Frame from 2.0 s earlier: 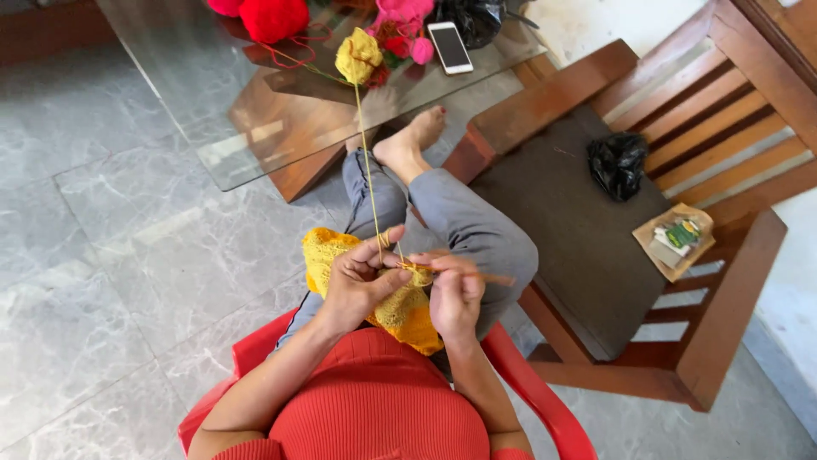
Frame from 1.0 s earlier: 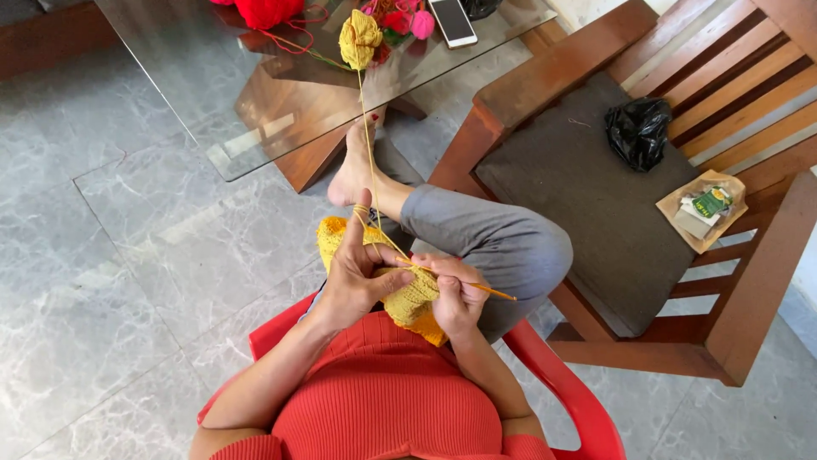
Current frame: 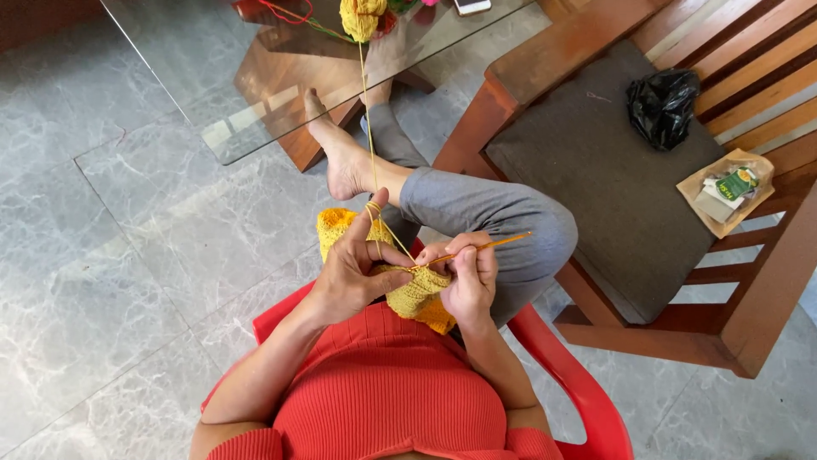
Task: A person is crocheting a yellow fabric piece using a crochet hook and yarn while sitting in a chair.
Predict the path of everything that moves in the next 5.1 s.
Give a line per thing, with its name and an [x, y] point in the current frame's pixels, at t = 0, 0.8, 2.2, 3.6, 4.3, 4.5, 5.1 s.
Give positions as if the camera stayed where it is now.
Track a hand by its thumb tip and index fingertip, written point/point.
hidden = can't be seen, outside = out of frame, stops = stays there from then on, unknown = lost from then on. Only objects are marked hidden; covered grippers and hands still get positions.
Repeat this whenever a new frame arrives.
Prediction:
yellow and orange crocheted fabric: [408, 294] [403, 299] [401, 294] [399, 301] [397, 296] [389, 305] [391, 304]
orange crochet hook: [472, 250] [439, 291] [455, 291] [442, 298] [467, 289] [464, 293] [460, 289]
left hand: [412, 284]/[380, 191] [417, 283]/[394, 204] [404, 269]/[383, 204] [417, 279]/[389, 203] [402, 276]/[405, 218] [383, 283]/[409, 232] [390, 286]/[411, 239]
right hand: [473, 248]/[455, 249] [415, 281]/[418, 272] [434, 275]/[428, 263] [413, 270]/[409, 266] [460, 286]/[446, 273] [453, 291]/[438, 281] [455, 286]/[441, 278]

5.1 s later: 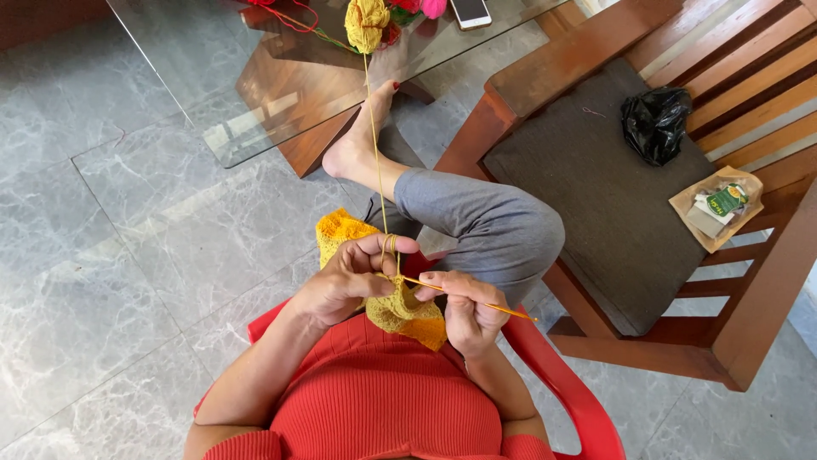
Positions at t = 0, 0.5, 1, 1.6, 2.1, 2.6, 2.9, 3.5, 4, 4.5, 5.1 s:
yellow and orange crocheted fabric: [393, 309] [398, 311] [402, 303] [401, 305] [383, 314] [402, 304] [403, 306] [430, 296] [486, 295] [473, 298] [466, 283]
orange crochet hook: [462, 295] [472, 281] [454, 272] [466, 276] [460, 285] [448, 261] [452, 271] [460, 253] [542, 190] [565, 205] [614, 229]
left hand: [393, 291]/[414, 245] [398, 289]/[409, 250] [421, 281]/[411, 229] [401, 278]/[408, 236] [380, 289]/[411, 257] [417, 278]/[415, 236] [421, 284]/[418, 236] [411, 268]/[396, 267] [509, 193]/[499, 199] [513, 207]/[517, 195] [315, 88]/[315, 82]
right hand: [458, 293]/[444, 284] [468, 278]/[452, 274] [447, 265]/[435, 260] [465, 275]/[450, 267] [457, 285]/[440, 283] [446, 256]/[433, 256] [444, 263]/[436, 258] [482, 305]/[491, 303] [555, 210]/[563, 208] [520, 196]/[513, 185] [574, 259]/[562, 260]

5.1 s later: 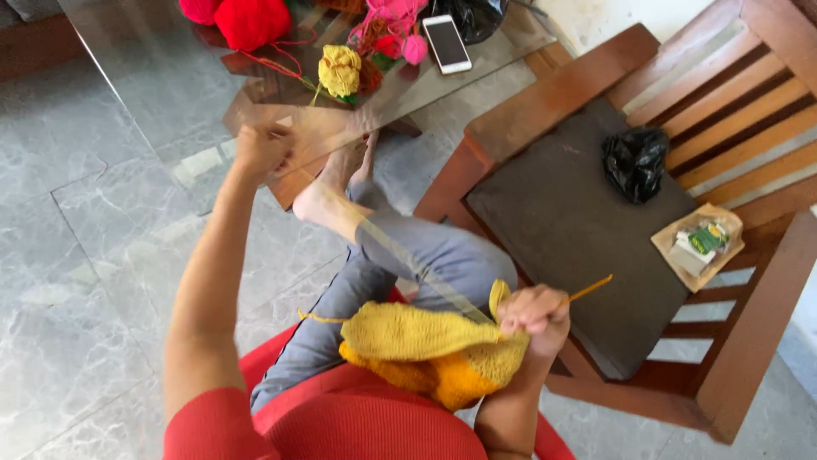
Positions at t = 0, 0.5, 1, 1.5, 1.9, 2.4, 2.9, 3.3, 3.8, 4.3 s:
yellow and orange crocheted fabric: [428, 348] [412, 287] [418, 270] [416, 268] [416, 265] [416, 274] [420, 267] [418, 267] [418, 270] [414, 272]
orange crochet hook: [574, 296] [508, 229] [509, 216] [503, 214] [502, 211] [504, 217] [507, 215] [504, 215] [501, 217] [496, 216]
yellow yarn ball: [340, 70] [358, 56] [358, 58] outside [318, 14] [352, 10] stops
left hand: [293, 139]/[293, 133] [356, 68]/[349, 38] [359, 42]/[345, 38] outside outside [317, 54]/[297, 51] [350, 48]/[334, 40] [326, 2]/[323, 13] outside outside
right hand: [535, 326]/[525, 326] [489, 252]/[480, 254] [496, 236]/[487, 236] [490, 232]/[483, 234] [490, 228]/[484, 231] [492, 235]/[485, 237] [495, 235]/[486, 234] [492, 236]/[485, 235] [488, 237]/[482, 237] [485, 232]/[480, 234]

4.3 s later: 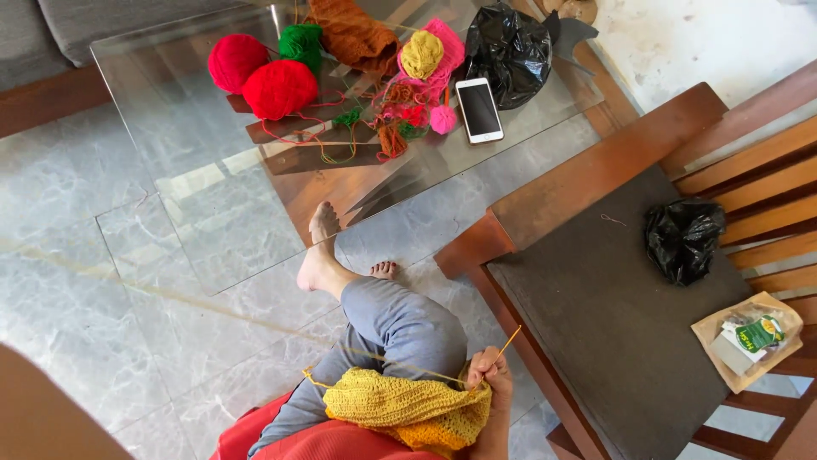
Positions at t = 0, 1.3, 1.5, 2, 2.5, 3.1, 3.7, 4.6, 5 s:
yellow and orange crocheted fabric: [403, 408] outside outside outside outside outside outside outside outside
orange crochet hook: [502, 350] [494, 445] [487, 445] [487, 437] outside outside outside outside outside
yellow yarn ball: [421, 54] [332, 91] [277, 53] [275, 195] [268, 434] stops
left hand: [250, 65]/[250, 47] [330, 84]/[307, 52] [293, 32]/[266, 7] [287, 158]/[272, 159] outside outside outside outside outside
right hand: [487, 369]/[481, 368] outside outside [471, 451]/[462, 451] outside outside outside outside outside

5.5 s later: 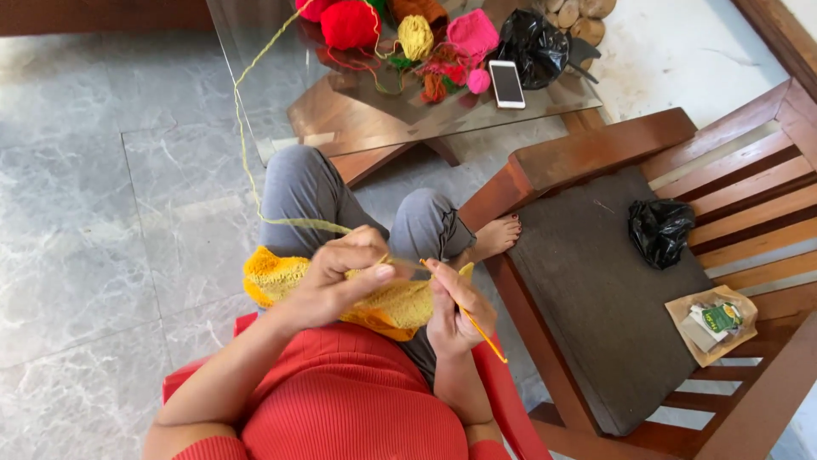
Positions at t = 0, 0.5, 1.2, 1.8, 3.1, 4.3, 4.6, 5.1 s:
yellow and orange crocheted fabric: [370, 302] [358, 287] [376, 305] [384, 309] stops
orange crochet hook: [466, 313] [470, 325] [480, 279] [491, 285] [491, 310] [474, 297] [477, 320] [488, 310]
left hand: [392, 269]/[404, 275] [426, 297]/[388, 189] [427, 298]/[406, 198] [420, 294]/[408, 199] [423, 289]/[416, 212] [431, 287]/[413, 214] [424, 285]/[420, 217] [431, 293]/[433, 230]
right hand: [435, 280]/[436, 272] [439, 282]/[443, 275] [470, 277]/[460, 272] [467, 282]/[456, 279] [470, 295]/[464, 290] [469, 295]/[456, 283] [482, 319]/[473, 310] [484, 301]/[473, 297]

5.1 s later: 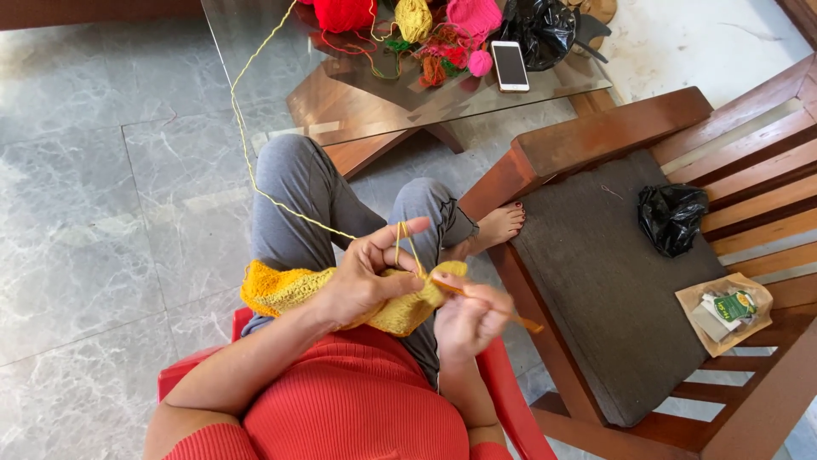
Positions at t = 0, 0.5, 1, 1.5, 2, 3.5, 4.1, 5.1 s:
orange crochet hook: [485, 304] [461, 300] [474, 321] [471, 321] [468, 329] [480, 273] [487, 294] [473, 320]
left hand: [425, 288]/[427, 222] [424, 278]/[418, 212] [410, 284]/[425, 236] [406, 290]/[426, 247] [404, 287]/[428, 243] [421, 290]/[429, 220] [416, 287]/[429, 226] [416, 284]/[421, 221]
right hand: [480, 295]/[469, 291] [454, 296]/[449, 282] [480, 326]/[466, 312] [478, 327]/[468, 314] [471, 339]/[467, 318] [498, 274]/[484, 271] [481, 279]/[458, 289] [477, 312]/[466, 306]

